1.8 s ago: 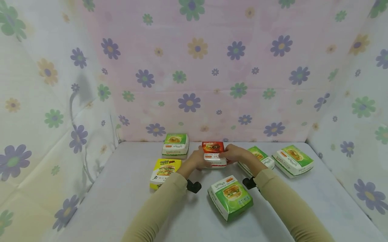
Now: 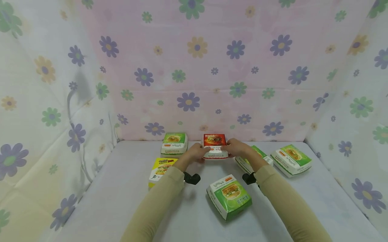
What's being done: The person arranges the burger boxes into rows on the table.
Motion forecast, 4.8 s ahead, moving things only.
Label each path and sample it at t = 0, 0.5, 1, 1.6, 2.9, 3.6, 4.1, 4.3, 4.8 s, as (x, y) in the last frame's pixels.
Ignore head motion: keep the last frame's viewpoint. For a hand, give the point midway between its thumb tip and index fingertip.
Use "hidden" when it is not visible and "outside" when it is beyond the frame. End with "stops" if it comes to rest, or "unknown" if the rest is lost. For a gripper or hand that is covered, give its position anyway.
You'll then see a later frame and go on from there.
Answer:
left hand: (204, 150) (204, 147) (204, 147) (200, 145) (211, 168) (213, 184) (212, 187) (213, 188) (211, 194)
right hand: (218, 148) (218, 146) (218, 146) (220, 145) (237, 177) (238, 194) (238, 194) (238, 193) (235, 183)

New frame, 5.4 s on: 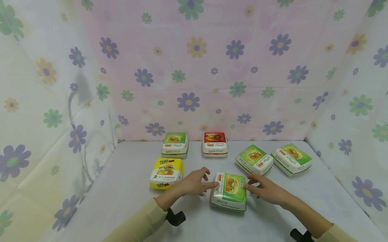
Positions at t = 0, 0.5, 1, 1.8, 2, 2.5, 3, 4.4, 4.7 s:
green and white burger box: (229, 192) (229, 192) (228, 191) (228, 191) (227, 191) (227, 191) (229, 190) (224, 182) (221, 177)
left hand: (211, 180) (216, 175) (212, 182) (209, 181) (210, 176) (213, 182) (212, 191) (209, 184) (207, 179)
right hand: (241, 182) (240, 193) (237, 189) (239, 183) (243, 187) (238, 196) (235, 182) (231, 172) (228, 167)

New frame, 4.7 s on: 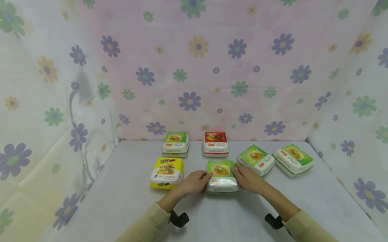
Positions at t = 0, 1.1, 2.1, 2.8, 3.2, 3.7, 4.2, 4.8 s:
left hand: (207, 178) (204, 175) (204, 178) (204, 181) (202, 178) (211, 168) (233, 157) (242, 158)
right hand: (229, 167) (223, 167) (226, 171) (227, 170) (232, 169) (250, 174) (268, 157) (263, 154)

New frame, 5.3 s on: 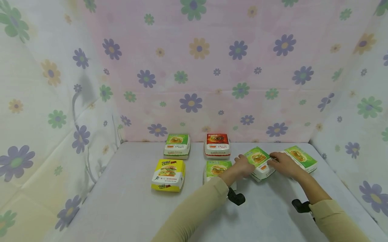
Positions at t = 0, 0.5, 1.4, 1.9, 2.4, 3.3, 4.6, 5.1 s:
green and white burger box: (258, 163) (261, 163) (259, 162) (259, 162) (259, 162) (257, 144) stops
right hand: (265, 159) (267, 164) (265, 167) (263, 168) (263, 169) (260, 154) (262, 152) (263, 154)

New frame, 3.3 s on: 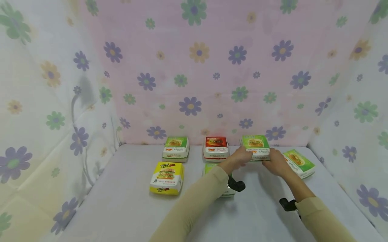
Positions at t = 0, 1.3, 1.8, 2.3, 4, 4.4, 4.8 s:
left hand: (248, 152) (242, 149) (243, 149) (250, 150) (275, 164) (276, 163) (278, 168)
right hand: (258, 157) (261, 155) (262, 157) (269, 158) (313, 170) stops

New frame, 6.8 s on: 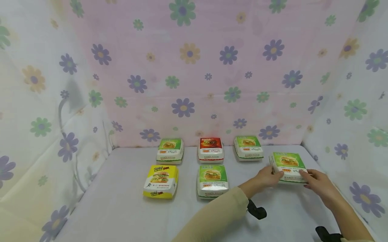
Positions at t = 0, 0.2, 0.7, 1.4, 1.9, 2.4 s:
green and white burger box: (289, 168) (285, 169) (276, 171) (265, 177) (262, 180) (262, 179)
left hand: (276, 173) (273, 172) (266, 175) (255, 180) (252, 183) unknown
right hand: (298, 170) (294, 171) (285, 173) (273, 178) (271, 181) unknown

